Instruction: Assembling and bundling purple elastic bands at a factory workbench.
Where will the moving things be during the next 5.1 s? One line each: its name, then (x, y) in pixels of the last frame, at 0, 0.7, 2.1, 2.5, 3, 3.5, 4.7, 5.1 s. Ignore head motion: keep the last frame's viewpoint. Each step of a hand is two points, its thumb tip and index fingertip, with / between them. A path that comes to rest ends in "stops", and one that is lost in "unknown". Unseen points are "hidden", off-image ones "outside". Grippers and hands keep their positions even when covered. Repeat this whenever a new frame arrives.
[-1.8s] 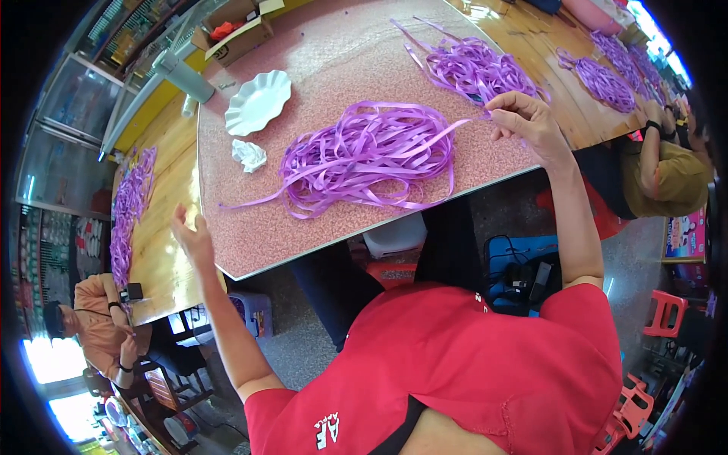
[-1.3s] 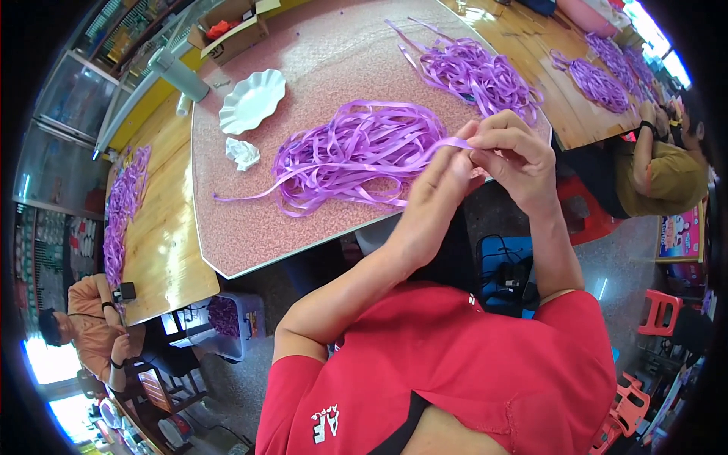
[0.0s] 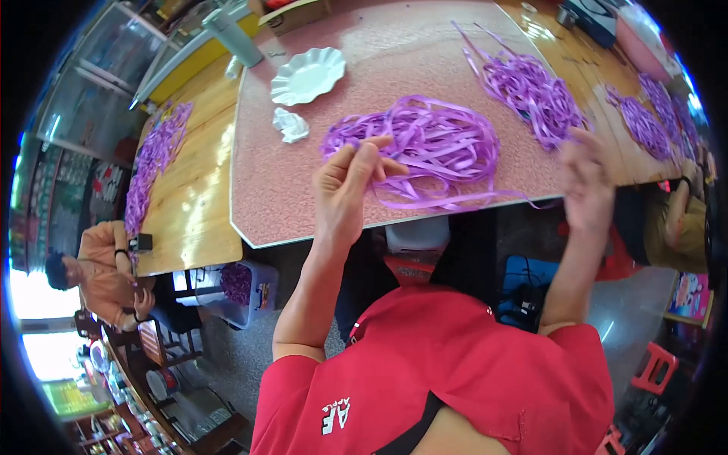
purple elastic band: (392, 188) (444, 175) (444, 173) (447, 173) (444, 174) (441, 172) (440, 177) (429, 187)
left hand: (359, 140)/(378, 137) (447, 183)/(440, 189) (439, 185)/(441, 172) (436, 183)/(438, 167) (436, 184)/(438, 171) (433, 184)/(436, 169) (431, 186)/(432, 178) (427, 195)/(426, 189)
right hand: (592, 161)/(586, 138) (450, 178)/(442, 166) (462, 168)/(456, 161) (468, 177)/(461, 164) (461, 179)/(454, 166) (457, 176)/(451, 167) (449, 184)/(446, 174) (443, 185)/(439, 183)

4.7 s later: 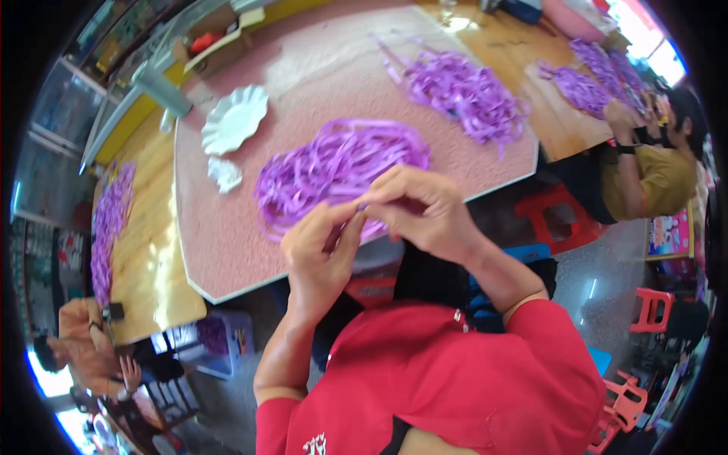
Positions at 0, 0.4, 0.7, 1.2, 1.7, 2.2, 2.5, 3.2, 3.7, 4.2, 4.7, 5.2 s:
purple elastic band: (363, 207) (356, 219) (350, 227) (355, 210) (362, 225) (355, 211) (357, 216) (348, 235) (350, 208) (357, 221) (360, 231) (368, 237)
left hand: (357, 217)/(355, 209) (356, 227)/(353, 221) (348, 226)/(346, 228) (347, 218)/(343, 209) (357, 231)/(354, 228) (358, 220)/(348, 209) (361, 226)/(349, 214) (357, 239)/(346, 225) (330, 212)/(357, 210) (360, 227)/(353, 215) (366, 237)/(350, 223) (378, 243)/(362, 230)
right hand: (373, 212)/(367, 204) (368, 214)/(365, 212) (358, 223)/(354, 223) (367, 215)/(352, 205) (370, 217)/(361, 213) (367, 209)/(357, 200) (369, 216)/(358, 203) (363, 237)/(354, 228) (363, 210)/(359, 200) (368, 230)/(362, 212) (372, 238)/(367, 222) (379, 241)/(375, 229)

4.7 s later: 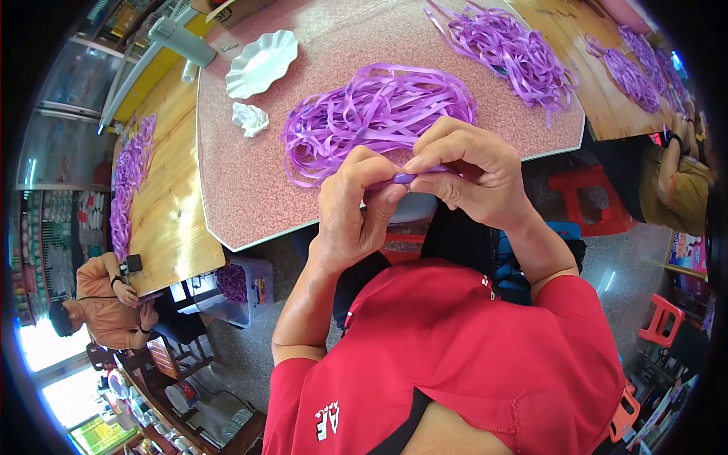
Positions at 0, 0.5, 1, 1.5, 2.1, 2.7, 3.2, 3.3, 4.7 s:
purple elastic band: (404, 179) (413, 186) (418, 197) (391, 103) hidden hidden hidden hidden hidden
purple elastic band: hidden hidden hidden hidden (516, 64) (560, 14) (499, 67) (511, 40) outside
left hand: (409, 185)/(393, 168) (422, 194)/(406, 177) (430, 203)/(416, 184) (324, 108)/(336, 112) (323, 136)/(304, 118) (369, 125)/(364, 105) (439, 45)/(431, 12) (458, 47)/(464, 31) (306, 24)/(318, 23)
right hand: (416, 188)/(413, 168) (424, 192)/(422, 177) (428, 208)/(430, 189) (456, 107)/(452, 92) (515, 55)/(522, 57) unknown

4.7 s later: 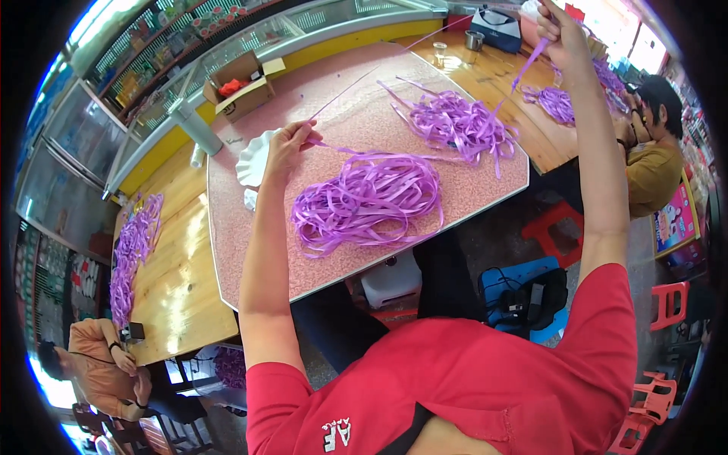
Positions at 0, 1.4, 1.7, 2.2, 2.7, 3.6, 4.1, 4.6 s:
purple elastic band: (389, 61) (277, 210) (300, 88) (362, 85) (351, 82) (324, 118) (353, 104) (374, 124)
left hand: (307, 123)/(314, 122) (267, 184)/(274, 190) (290, 77)/(300, 84) (349, 75)/(357, 82) (341, 80)/(354, 87) (308, 91)/(318, 83) (265, 130)/(283, 115) (299, 154)/(311, 167)
right hand: outside/(544, 7) (508, 68)/(509, 74) (464, 80)/(466, 80) (445, 137)/(447, 136) (454, 136)/(455, 133) (361, 150)/(355, 140) (449, 70)/(449, 91) (458, 81)/(463, 89)

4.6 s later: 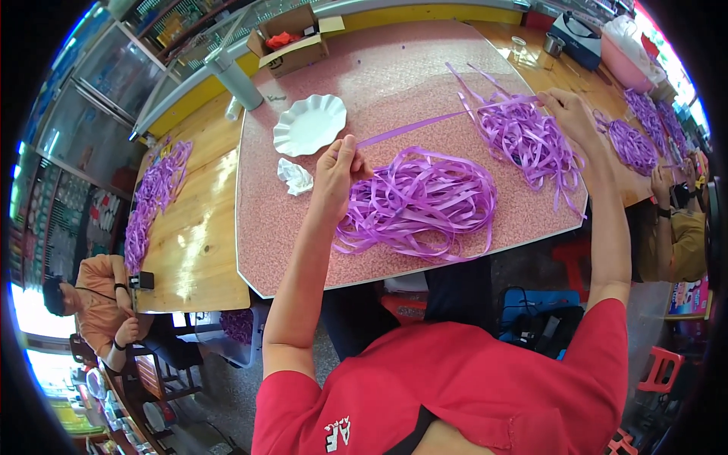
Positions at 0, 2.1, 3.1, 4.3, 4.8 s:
purple elastic band: (438, 118) (414, 165) (417, 163) (406, 168) (405, 168)
left hand: (346, 136)/(357, 152) (403, 161)/(408, 171) (409, 184)/(404, 181) (401, 182)/(398, 177) (401, 185)/(393, 179)
right hand: (538, 94)/(540, 102) (418, 170)/(416, 164) (418, 169)/(418, 177) (420, 185)/(414, 176) (413, 178)/(411, 179)

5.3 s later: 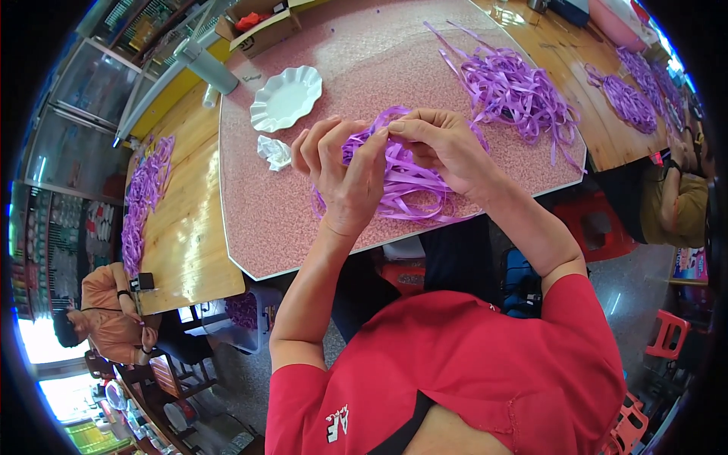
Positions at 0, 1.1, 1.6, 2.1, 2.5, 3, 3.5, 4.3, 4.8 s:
purple elastic band: (387, 122) (382, 127) (382, 124) (386, 124) (384, 136) (397, 148) (402, 153) (407, 163) (408, 160)
left hand: (381, 145)/(384, 136) (375, 145)/(368, 140) (377, 143)/(372, 137) (376, 142)/(373, 133) (382, 152)/(375, 144) (393, 161)/(387, 151) (398, 164)/(392, 158) (405, 174)/(402, 163) (390, 185)/(384, 172)
right hand: (398, 124)/(391, 130) (391, 129)/(384, 138) (390, 130)/(382, 139) (392, 132)/(389, 136) (397, 145)/(394, 138) (405, 154)/(399, 148) (412, 158)/(407, 149) (419, 168)/(419, 164) (436, 155)/(435, 152)

